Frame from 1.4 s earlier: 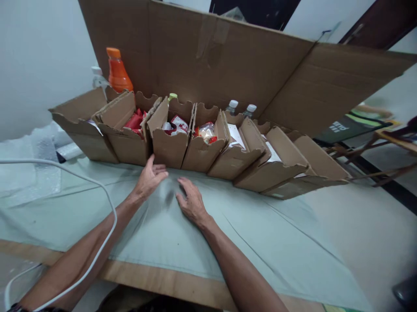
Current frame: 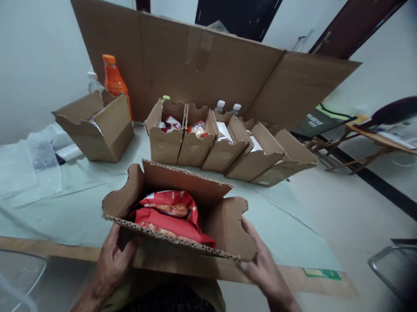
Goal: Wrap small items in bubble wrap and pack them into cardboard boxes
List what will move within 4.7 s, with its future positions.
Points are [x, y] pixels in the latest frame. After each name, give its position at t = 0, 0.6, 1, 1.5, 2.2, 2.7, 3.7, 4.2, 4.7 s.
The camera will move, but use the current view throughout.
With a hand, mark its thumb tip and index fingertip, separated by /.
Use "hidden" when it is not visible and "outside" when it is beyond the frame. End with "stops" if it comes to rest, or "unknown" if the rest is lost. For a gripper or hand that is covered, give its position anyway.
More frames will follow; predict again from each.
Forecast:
cardboard box with red snack packets: [176, 221] [199, 163] stops
bubble wrap strip: [16, 169] [16, 169] [16, 169] [55, 188] [132, 225] [189, 217] [187, 218] [189, 243] [190, 260]
left hand: [140, 230]/[135, 213] [162, 188]/[159, 173] [67, 187]/[59, 178] unknown
right hand: [230, 244]/[229, 213] [220, 201]/[219, 191] [214, 211]/[212, 207] [213, 212]/[211, 208] [176, 230]/[179, 203] [221, 212]/[220, 199] [217, 213]/[216, 212] [202, 295]/[200, 256] outside/[188, 296]

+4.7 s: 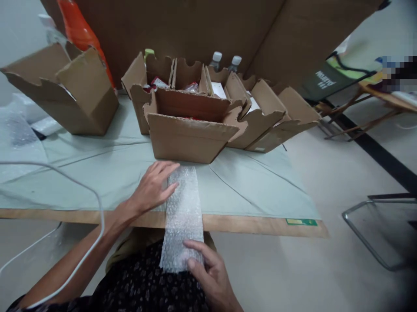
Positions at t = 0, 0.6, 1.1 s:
bubble wrap strip: [182, 217] [182, 192] [183, 190]
left hand: [174, 185]/[180, 170] [165, 208]/[169, 191] [171, 217]/[176, 200]
right hand: [190, 257]/[183, 244] [203, 233]/[202, 214] [196, 218]/[183, 211]

